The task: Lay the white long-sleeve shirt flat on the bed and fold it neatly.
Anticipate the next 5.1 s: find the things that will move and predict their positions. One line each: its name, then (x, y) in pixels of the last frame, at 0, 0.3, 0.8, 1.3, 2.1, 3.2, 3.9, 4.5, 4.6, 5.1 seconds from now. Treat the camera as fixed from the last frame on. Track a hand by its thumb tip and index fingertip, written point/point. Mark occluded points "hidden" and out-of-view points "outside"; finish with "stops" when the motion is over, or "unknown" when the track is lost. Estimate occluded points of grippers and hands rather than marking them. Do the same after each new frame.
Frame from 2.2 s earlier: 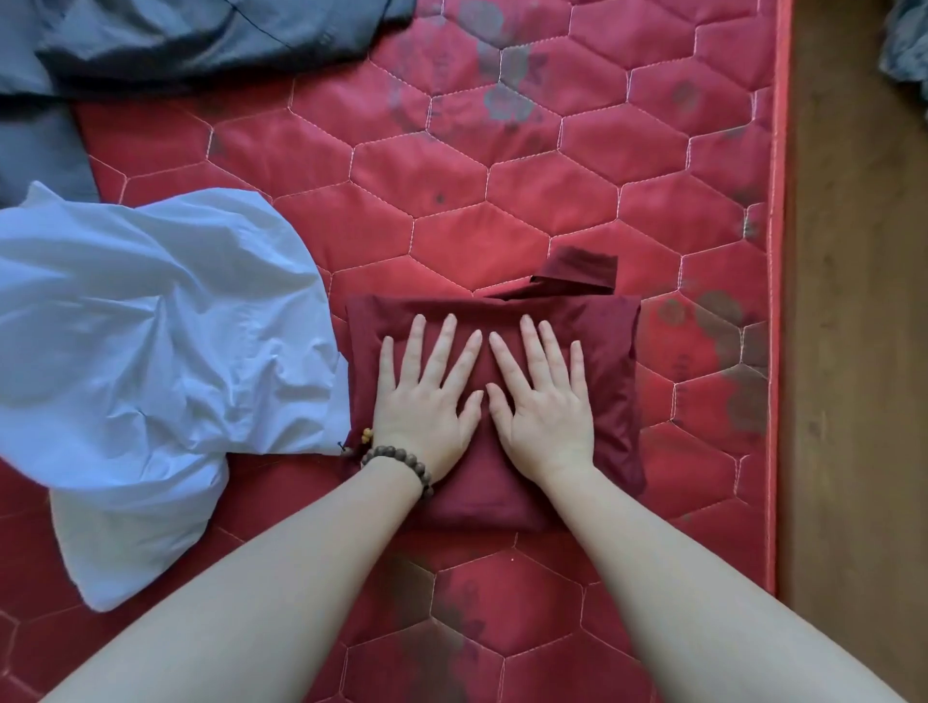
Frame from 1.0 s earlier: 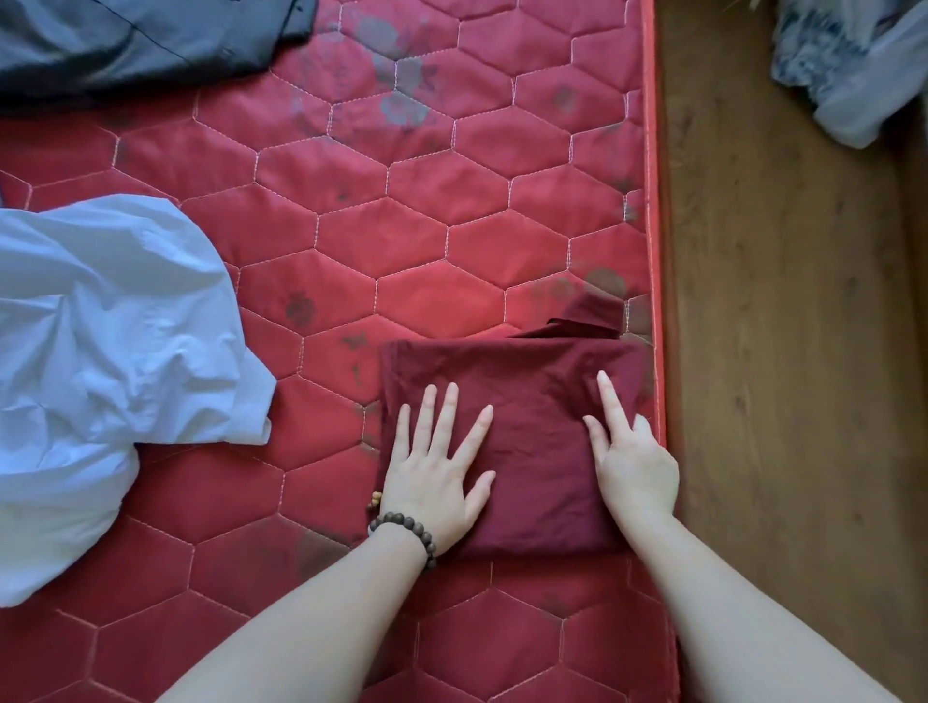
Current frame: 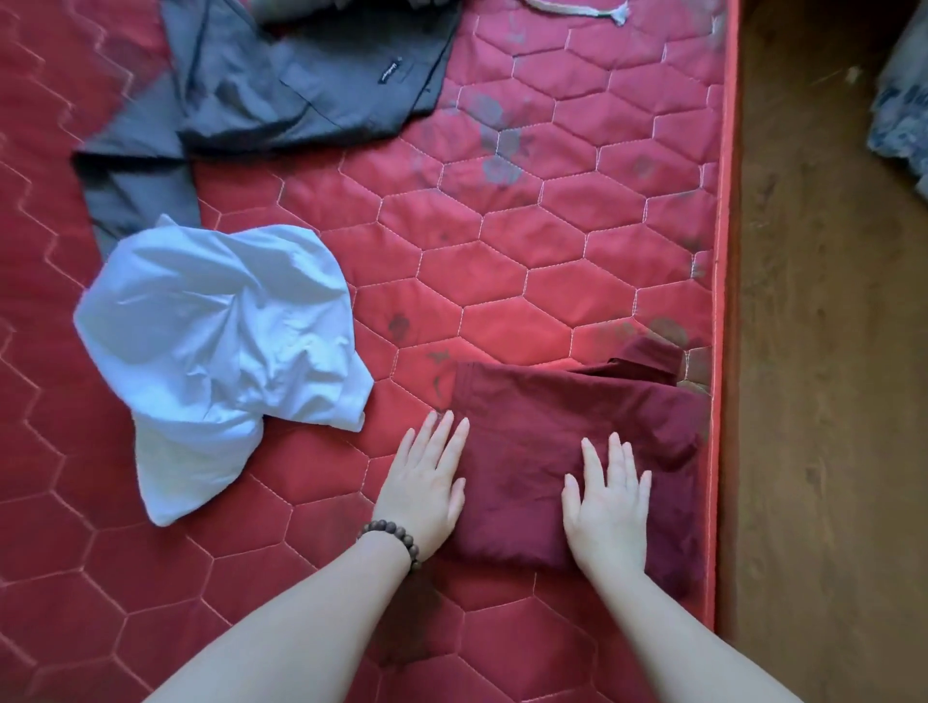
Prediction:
white long-sleeve shirt: (225, 348) (225, 348) (234, 344) (211, 393) outside hidden hidden hidden hidden hidden
left hand: (460, 474)/(464, 415) (358, 441)/(353, 391) (180, 443)/(189, 384) (104, 509)/(131, 464) outside unknown
right hand: (568, 481)/(588, 443) (512, 474)/(524, 446) (282, 416)/(294, 362) (248, 513)/(259, 462) outside unknown

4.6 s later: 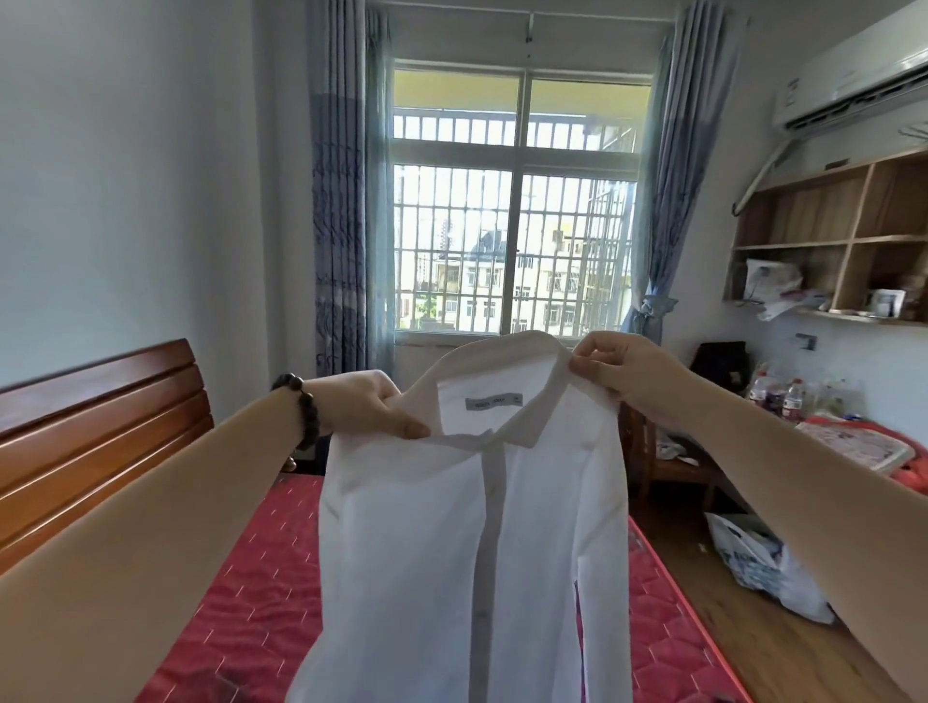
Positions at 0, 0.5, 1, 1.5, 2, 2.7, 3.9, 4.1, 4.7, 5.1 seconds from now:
white long-sleeve shirt: (478, 544) (460, 538) (488, 525) (482, 526) (459, 530) (457, 541) (510, 535) (505, 535) (464, 506) (456, 533)
left hand: (428, 432)/(416, 440) (431, 370)/(441, 407) (406, 359)/(401, 382) (450, 354)/(442, 373) (507, 371)/(489, 363) (464, 384)/(435, 385) (467, 467)/(472, 466) (448, 453)/(444, 467) (413, 442)/(385, 469) (414, 459)/(416, 460)
right hand: (563, 363)/(571, 375) (538, 361)/(542, 376) (550, 366)/(545, 368) (534, 345)/(556, 360) (490, 343)/(477, 358) (473, 361)/(480, 342) (533, 345)/(539, 324) (538, 346)/(543, 325) (517, 320)/(525, 305) (471, 329)/(474, 313)

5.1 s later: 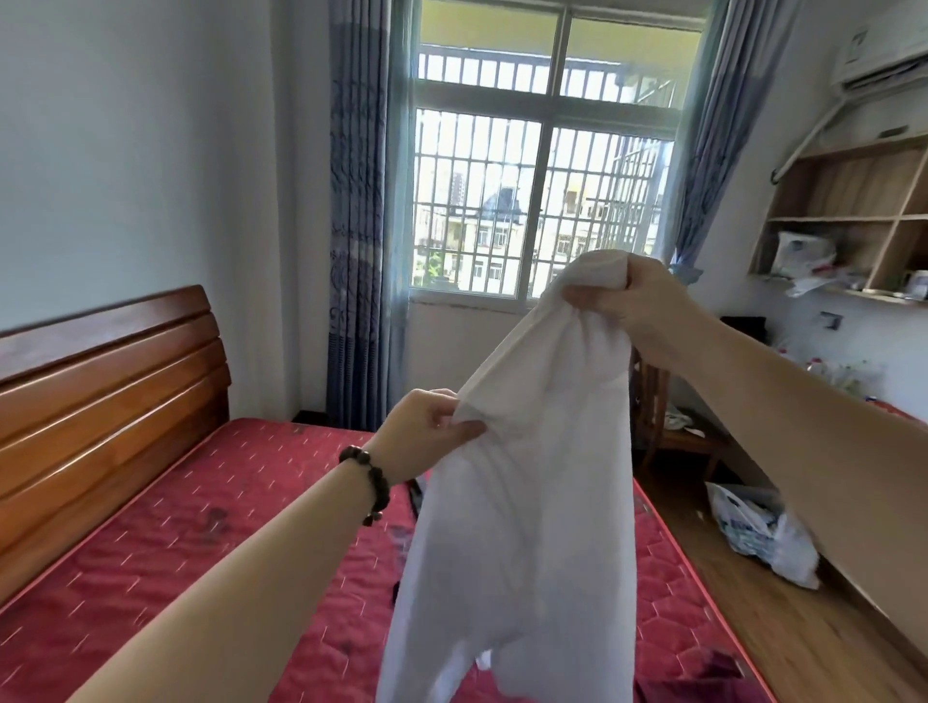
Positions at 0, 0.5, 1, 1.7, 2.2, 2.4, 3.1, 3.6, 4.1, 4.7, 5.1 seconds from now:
white long-sleeve shirt: (534, 500) (518, 550) (558, 702) outside outside outside outside (478, 691) outside outside outside
left hand: (484, 423)/(483, 424) (463, 539)/(456, 544) (405, 607)/(403, 586) outside (410, 674)/(411, 691) (410, 641)/(402, 658) (421, 633)/(412, 646) (444, 611)/(435, 618) (482, 655)/(475, 627) outside/(475, 683) outside
right hand: (560, 291)/(563, 274) (582, 340)/(586, 323) (694, 469)/(698, 457) (704, 604)/(707, 585) (565, 591)/(563, 580) (544, 586)/(544, 577) (509, 605)/(514, 611) (513, 589)/(516, 591) (482, 637)/(486, 613) outside/(492, 687) outside

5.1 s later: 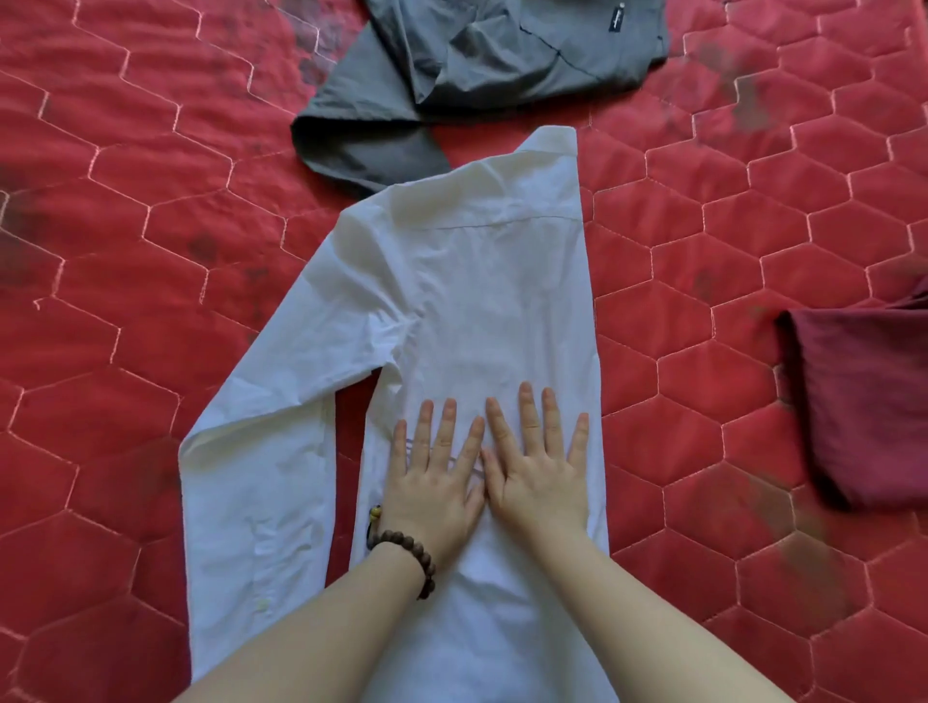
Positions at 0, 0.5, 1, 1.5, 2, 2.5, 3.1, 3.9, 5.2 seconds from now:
white long-sleeve shirt: (471, 406) (474, 448) (476, 458) (476, 480) (469, 482) (438, 421) (320, 378) (402, 369) (350, 299)
left hand: (477, 473)/(470, 423) (476, 581)/(452, 510) outside/(431, 633) outside/(392, 662) (198, 609)/(136, 573) (199, 524)/(191, 531) outside (30, 436)/(38, 398) outside
right hand: (489, 447)/(496, 401) (496, 552)/(504, 491) (486, 701)/(503, 627) outside/(499, 663) (303, 603)/(301, 518) (247, 433)/(190, 395) (173, 298)/(163, 291) (186, 414)/(189, 382) (129, 315)/(135, 320)

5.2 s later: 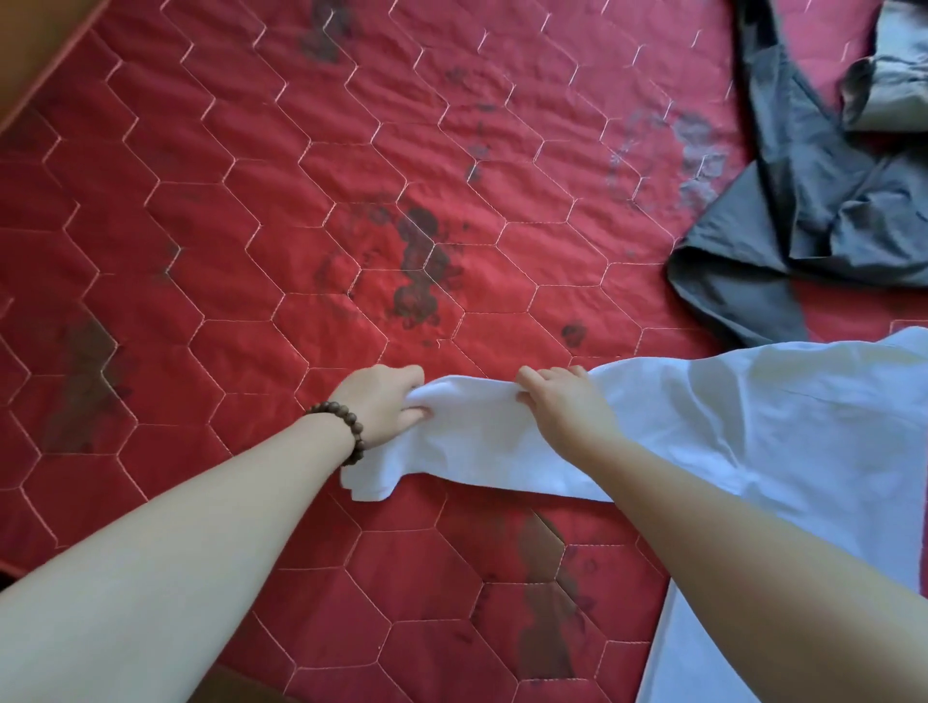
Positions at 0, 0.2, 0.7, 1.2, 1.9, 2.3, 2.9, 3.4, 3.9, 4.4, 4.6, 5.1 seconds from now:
white long-sleeve shirt: (798, 486) (788, 473) (771, 470) (721, 461) (739, 472) (783, 501) (777, 496) (780, 490) (762, 485) (779, 491) (774, 495) (772, 498)
dark gray trousers: (834, 217) (834, 217) (834, 217) (834, 217) (834, 217) (834, 217) (834, 217) (834, 217) (811, 221) (764, 204) stops
left hand: (429, 404)/(409, 400) (402, 381)/(369, 381) (368, 393)/(322, 423) (347, 414)/(338, 420) (461, 442)/(451, 392) (616, 438)/(611, 384) (704, 414)/(693, 357) (701, 393)/(693, 349) (639, 259)/(636, 260) (762, 410)/(777, 347) (763, 444)/(761, 375) (734, 395)/(712, 345)
right hand: (526, 388)/(530, 394) (513, 369)/(524, 355) (508, 399)/(519, 353) (416, 461)/(417, 405) (494, 433)/(498, 393) (632, 408)/(638, 368) (765, 350)/(790, 329) (780, 308)/(810, 320) (718, 252)/(725, 254) (812, 328)/(830, 311) (868, 341)/outside (911, 369)/(913, 382)

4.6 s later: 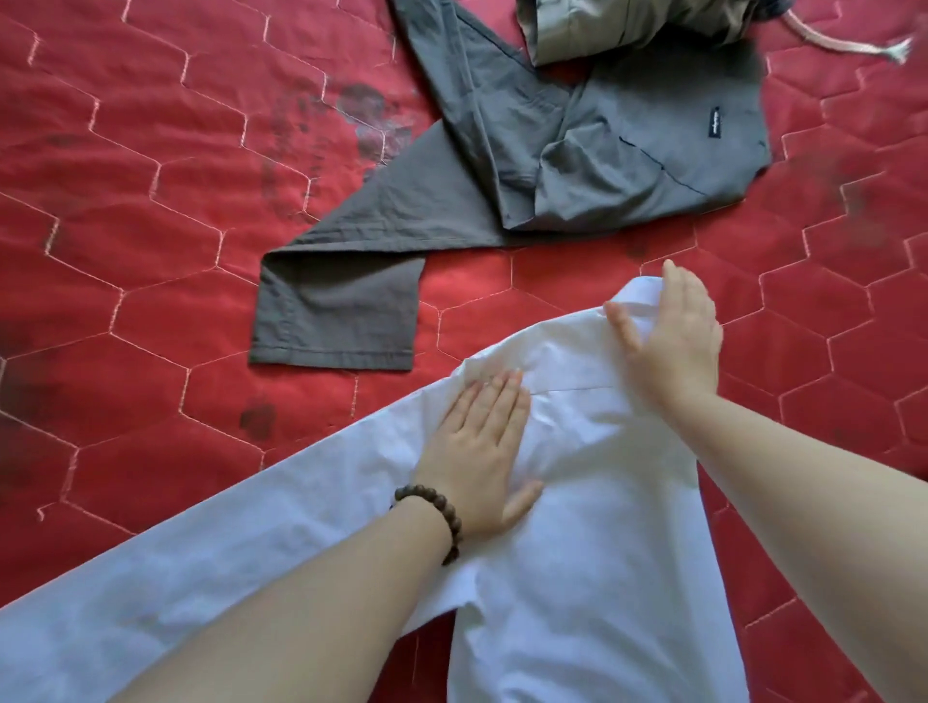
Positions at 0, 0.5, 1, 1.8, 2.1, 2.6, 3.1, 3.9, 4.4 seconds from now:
white long-sleeve shirt: (573, 529) (569, 535) (572, 551) (568, 589) (553, 577) (570, 561) (567, 599) (406, 626) (336, 676)
left hand: (539, 472)/(518, 383) (478, 430)/(444, 369) (489, 439)/(443, 367) (467, 563)/(442, 479) (538, 479)/(525, 416) (524, 436)/(502, 361) (401, 617)/(389, 528) outside outside
right hand: (612, 303)/(669, 266) (669, 318)/(675, 331) (683, 369)/(693, 403) (495, 557)/(518, 490) (552, 466)/(556, 415) (632, 365)/(665, 324) (529, 637)/(585, 559) outside/(2, 667) outside

